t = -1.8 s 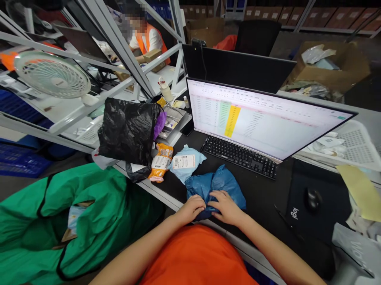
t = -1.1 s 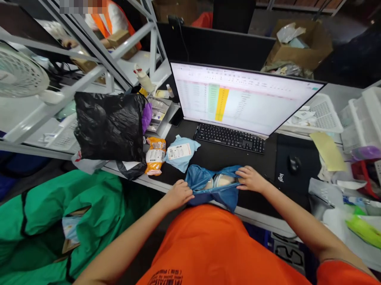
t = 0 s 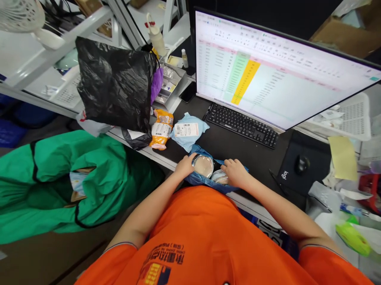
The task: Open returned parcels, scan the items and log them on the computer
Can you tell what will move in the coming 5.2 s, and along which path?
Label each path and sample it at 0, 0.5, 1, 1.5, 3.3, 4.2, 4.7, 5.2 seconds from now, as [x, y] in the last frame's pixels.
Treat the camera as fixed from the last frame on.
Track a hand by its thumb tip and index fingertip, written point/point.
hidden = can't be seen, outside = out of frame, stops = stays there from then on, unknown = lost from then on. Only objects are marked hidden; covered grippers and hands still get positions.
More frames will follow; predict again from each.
dark blue plastic mailer bag: [210, 171] [220, 173] [213, 171] [219, 178] hidden hidden hidden hidden
clear oval zip pouch with blue trim: [220, 177] [269, 165] [249, 164] [251, 155] [251, 155] [251, 155] [246, 153] [249, 155]
clear oval zip pouch with blue trim: [202, 165] [208, 165] [215, 169] [217, 173] hidden [209, 148] stops
left hand: [193, 168]/[196, 155] [199, 170]/[197, 160] [209, 170]/[204, 165] [211, 172]/[207, 168] unknown
right hand: [227, 177]/[223, 171] [271, 171]/[263, 164] [254, 170]/[237, 164] [230, 191]/[234, 173] unknown

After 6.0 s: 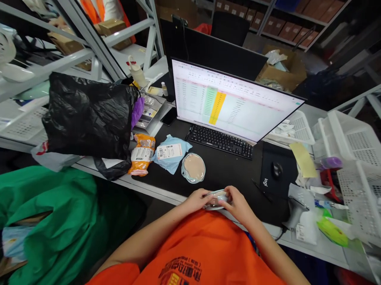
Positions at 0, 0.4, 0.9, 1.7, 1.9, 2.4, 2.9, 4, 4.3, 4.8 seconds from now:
clear oval zip pouch with blue trim: [217, 199] [220, 202] [217, 200] [223, 213] [226, 212] [213, 197] [210, 192] [227, 188] [228, 188] [230, 190]
beige adhesive bra: hidden hidden hidden hidden hidden [214, 207] [228, 192] [259, 181] stops
left hand: [216, 196]/[216, 201] [219, 201]/[222, 195] [216, 196]/[215, 197] [211, 226]/[233, 198] [210, 230]/[234, 196] [208, 207]/[220, 179] [213, 192]/[223, 181] [218, 208]/[226, 177] [219, 208]/[226, 177] [219, 211]/[227, 179]
right hand: [223, 199]/[223, 195] [228, 204]/[227, 205] [231, 195]/[232, 198] [241, 206]/[240, 209] [238, 197]/[234, 199] [225, 211]/[214, 198] [244, 187]/[238, 184] [267, 184]/[269, 181] stops

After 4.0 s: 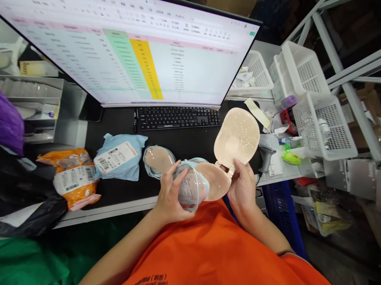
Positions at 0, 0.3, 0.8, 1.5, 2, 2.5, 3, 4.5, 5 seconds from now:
beige adhesive bra: [227, 155] [229, 154] [229, 157] [225, 161] [226, 156] [231, 158] [237, 161] [191, 197] [192, 195]
left hand: [194, 201]/[188, 169] [195, 200]/[188, 170] [196, 203]/[189, 173] [194, 204]/[192, 173] [193, 203]/[191, 171] [194, 204]/[192, 172] [196, 205]/[193, 172] [185, 191]/[197, 166] [190, 184]/[202, 174]
right hand: [235, 158]/[237, 150] [236, 159]/[238, 149] [236, 158]/[237, 150] [232, 155]/[232, 148] [235, 154]/[240, 141] [239, 152]/[243, 144] [244, 158]/[253, 147] [199, 201]/[193, 188] [204, 194]/[205, 191]

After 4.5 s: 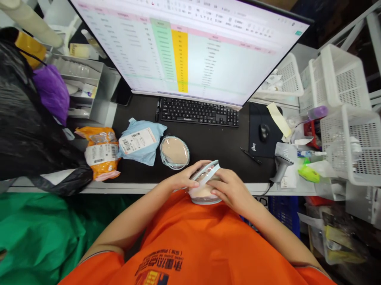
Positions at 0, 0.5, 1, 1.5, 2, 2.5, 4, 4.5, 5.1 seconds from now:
clear oval zip pouch with blue trim: [205, 183] [206, 183] [203, 184] [189, 175] [188, 178] [188, 178] [209, 161] [219, 180] [212, 167]
left hand: [199, 184]/[211, 163] [206, 178]/[215, 171] [195, 195]/[200, 166] [171, 174]/[184, 161] [174, 179]/[186, 171] [177, 179]/[189, 168] [188, 176]/[202, 156] [211, 195]/[211, 157] [173, 162]/[162, 158]
right hand: [211, 197]/[206, 183] [215, 191]/[216, 188] [217, 195]/[225, 189] [212, 189]/[212, 179] [210, 186]/[204, 178] [211, 184]/[206, 175] [225, 185]/[220, 186] [241, 170]/[241, 171] [217, 157]/[217, 154]

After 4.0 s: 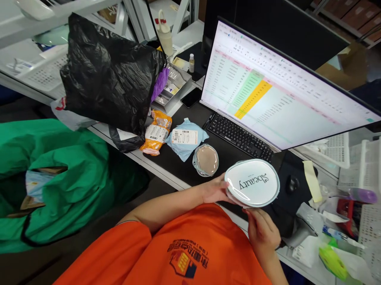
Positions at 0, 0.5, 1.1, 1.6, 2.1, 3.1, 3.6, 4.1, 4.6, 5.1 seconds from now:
clear oval zip pouch with blue trim: [252, 184] [244, 206] [236, 190] [246, 189] stops
clear oval zip pouch with blue trim: [206, 160] [206, 160] [206, 160] [217, 166] [226, 183] [226, 191] [238, 200] [228, 179] [225, 176] [225, 176]
left hand: [229, 186]/[238, 176] [234, 215]/[243, 181] [201, 167]/[193, 159] [211, 171]/[208, 162] [224, 182]/[218, 172] [225, 186]/[219, 172] [239, 198]/[238, 185] [236, 174]/[236, 169] [222, 144]/[224, 141] [222, 134]/[220, 127]
right hand: [251, 213]/[248, 212] [266, 209]/[264, 209] [243, 183]/[243, 180] [220, 173]/[224, 162] [236, 188]/[234, 182] [239, 195]/[234, 192] [268, 204]/[265, 202] [285, 194]/[288, 192] [285, 180]/[295, 178] [285, 180]/[296, 180]

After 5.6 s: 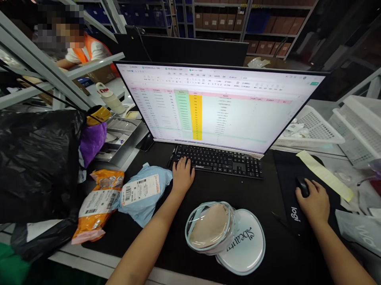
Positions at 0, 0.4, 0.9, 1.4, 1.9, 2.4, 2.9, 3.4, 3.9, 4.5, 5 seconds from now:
left hand: [193, 168]/[191, 160] [192, 168]/[190, 160] [192, 168]/[191, 160] [192, 168]/[191, 160] [192, 168]/[190, 161] [192, 169]/[191, 161] [192, 169]/[190, 161] [191, 169]/[190, 161] [192, 171]/[190, 161] [197, 176]/[194, 162] [196, 174]/[193, 162]
right hand: [298, 188]/[306, 180] [297, 187]/[306, 180] [299, 188]/[309, 181] [298, 187]/[306, 179] [297, 188]/[304, 180] [296, 189]/[301, 181] [294, 189]/[298, 181] [294, 189]/[298, 180] [294, 189]/[300, 181] stops

